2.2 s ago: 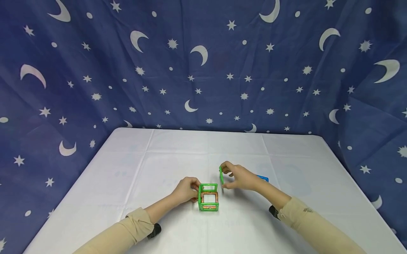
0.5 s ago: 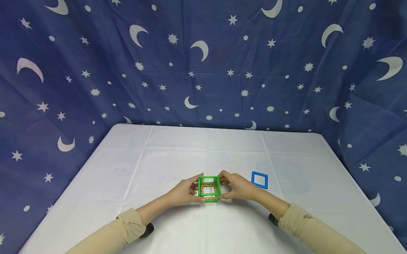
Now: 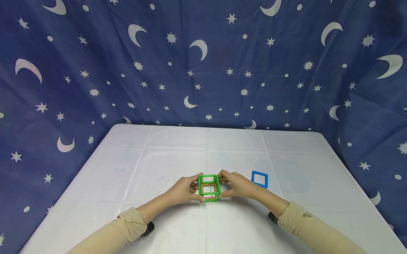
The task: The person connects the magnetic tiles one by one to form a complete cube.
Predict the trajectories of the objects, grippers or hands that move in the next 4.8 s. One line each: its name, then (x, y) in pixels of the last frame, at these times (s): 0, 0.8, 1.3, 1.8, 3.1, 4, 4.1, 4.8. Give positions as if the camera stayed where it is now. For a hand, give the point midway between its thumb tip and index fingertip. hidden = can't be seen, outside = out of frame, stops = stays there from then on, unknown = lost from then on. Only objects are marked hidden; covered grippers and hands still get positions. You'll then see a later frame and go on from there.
right hand: (217, 189) (216, 189) (219, 187) (228, 190) (261, 179) stops

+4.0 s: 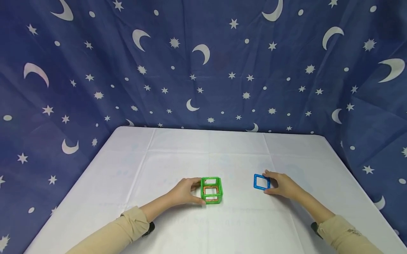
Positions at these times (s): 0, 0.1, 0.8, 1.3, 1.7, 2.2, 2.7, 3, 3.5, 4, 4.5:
green and orange magnetic tile box: (212, 190) (211, 190) (212, 190) (212, 190) (213, 189) (215, 189) (218, 188) stops
green square magnetic tile: (221, 190) (221, 190) (222, 189) (222, 189) (222, 189) (224, 188) (228, 188) stops
blue square magnetic tile: (262, 182) (262, 182) (261, 182) (255, 179) (245, 177) (231, 174) (223, 176) (220, 178) stops
left hand: (205, 191) (205, 191) (206, 190) (206, 190) (207, 189) (209, 188) (212, 186) (213, 186) (214, 186) (210, 184) (209, 181)
right hand: (262, 184) (263, 183) (262, 184) (256, 180) (246, 179) (233, 176) (224, 177) (221, 178) (221, 182) (221, 180) (229, 181)

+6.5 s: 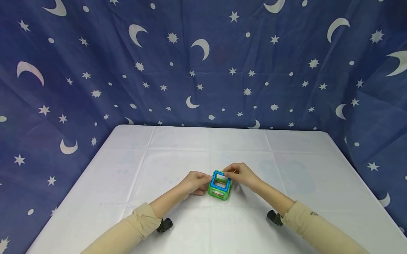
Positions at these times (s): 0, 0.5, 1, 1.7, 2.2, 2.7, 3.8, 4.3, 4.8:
green and orange magnetic tile box: (219, 187) (221, 187) (221, 187) (221, 187) (221, 187) (221, 187) (223, 187) (227, 183) (226, 183)
green square magnetic tile: (229, 188) (230, 187) (230, 186) (230, 186) (231, 186) (231, 187) (233, 187) (237, 182) (236, 182)
right hand: (224, 173) (229, 183) (227, 183) (227, 183) (228, 177) (225, 182) (228, 183) (231, 179) (231, 178)

